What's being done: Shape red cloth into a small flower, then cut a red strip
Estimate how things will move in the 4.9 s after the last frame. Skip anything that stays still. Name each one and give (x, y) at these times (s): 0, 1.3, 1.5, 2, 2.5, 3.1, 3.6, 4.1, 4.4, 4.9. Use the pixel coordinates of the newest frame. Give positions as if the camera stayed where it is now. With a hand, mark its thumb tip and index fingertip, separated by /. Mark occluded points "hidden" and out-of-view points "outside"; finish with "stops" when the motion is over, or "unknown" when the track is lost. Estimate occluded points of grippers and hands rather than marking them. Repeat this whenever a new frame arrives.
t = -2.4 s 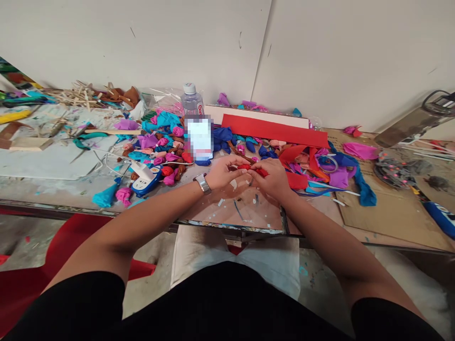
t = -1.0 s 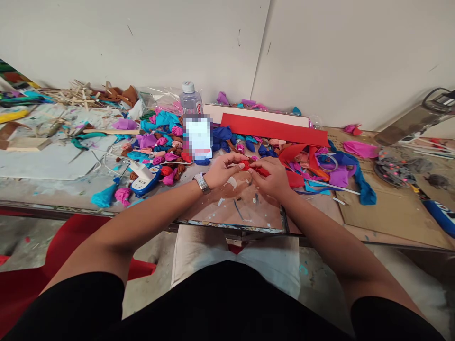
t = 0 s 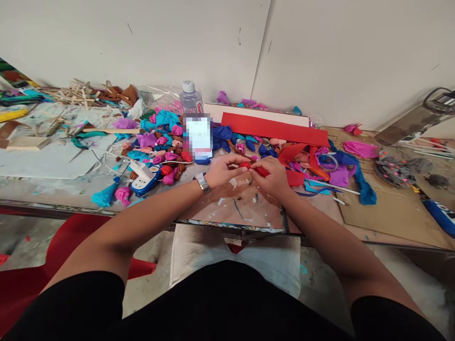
red cloth strip: (261, 170) (259, 169) (259, 169) (247, 166) (247, 168) stops
right hand: (249, 169)/(250, 170) (249, 169)/(249, 168) (250, 169)/(249, 168) (250, 169)/(249, 170) (249, 169)/(251, 167) (250, 169)/(251, 169) (250, 171)/(245, 162) (248, 172)/(247, 165) (250, 170)/(251, 167) (249, 170)/(252, 171)

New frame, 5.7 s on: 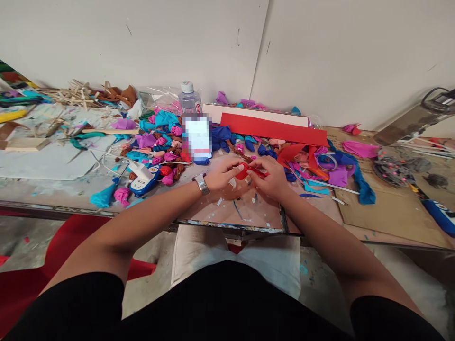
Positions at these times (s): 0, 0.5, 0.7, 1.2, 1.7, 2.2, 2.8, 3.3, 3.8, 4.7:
left hand: (246, 167)/(247, 172) (247, 171)/(250, 171) (247, 169)/(248, 168) (245, 164)/(243, 165) (246, 174)/(249, 162) stops

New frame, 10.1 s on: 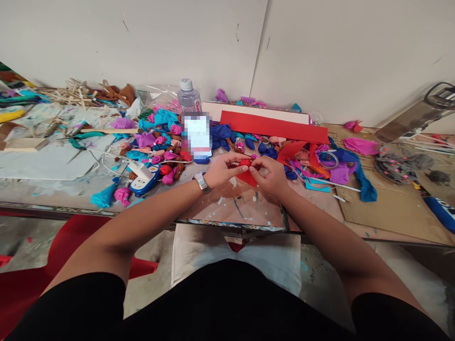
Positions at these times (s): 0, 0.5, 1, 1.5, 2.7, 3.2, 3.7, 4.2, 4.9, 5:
red cloth strip: (246, 171) (245, 171) (245, 171) (243, 171) (242, 174) (247, 162) (248, 160) (251, 157) (245, 167) (244, 164)
left hand: (248, 169)/(250, 160) (245, 164)/(245, 158) (247, 167)/(249, 159) (244, 161)/(246, 159) (245, 165)/(249, 165) (241, 155)/(235, 160) (242, 155)/(238, 161) (247, 165)/(238, 159) (251, 175)/(247, 176) (252, 172)/(249, 176)
right hand: (249, 168)/(251, 169) (250, 167)/(250, 167) (249, 168)/(251, 168) (249, 170)/(250, 168) (248, 172)/(244, 157) (253, 166)/(254, 154) (253, 164)/(257, 155) (256, 160)/(258, 152) (244, 172)/(248, 163) (245, 171)/(248, 158)

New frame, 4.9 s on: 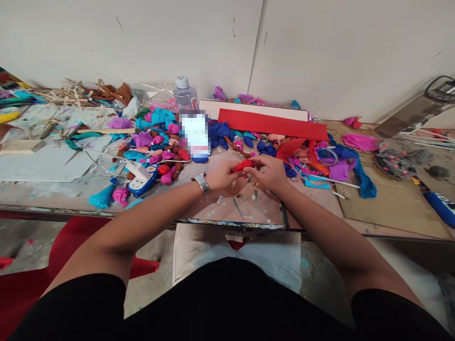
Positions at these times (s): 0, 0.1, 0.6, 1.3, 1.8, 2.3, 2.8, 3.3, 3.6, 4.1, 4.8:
red cloth strip: (244, 165) (243, 163) (245, 162) (247, 163) (247, 164) (247, 163) (247, 162) (246, 162) (243, 156) stops
left hand: (250, 173)/(246, 175) (250, 170)/(248, 175) (249, 170)/(247, 172) (246, 169)/(246, 169) (246, 167)/(240, 170) (246, 168)/(241, 172) (245, 168)/(243, 170) (245, 169)/(242, 169) (244, 163)/(241, 164) (245, 163)/(242, 163) (249, 165)/(246, 168)
right hand: (243, 170)/(246, 161) (244, 170)/(246, 157) (245, 167)/(245, 165) (246, 167)/(245, 167) (246, 166)/(247, 171) (245, 166)/(245, 168) (245, 167)/(245, 168) (245, 166)/(246, 166) (249, 164)/(254, 158) (244, 167)/(244, 166) (246, 165)/(248, 161)

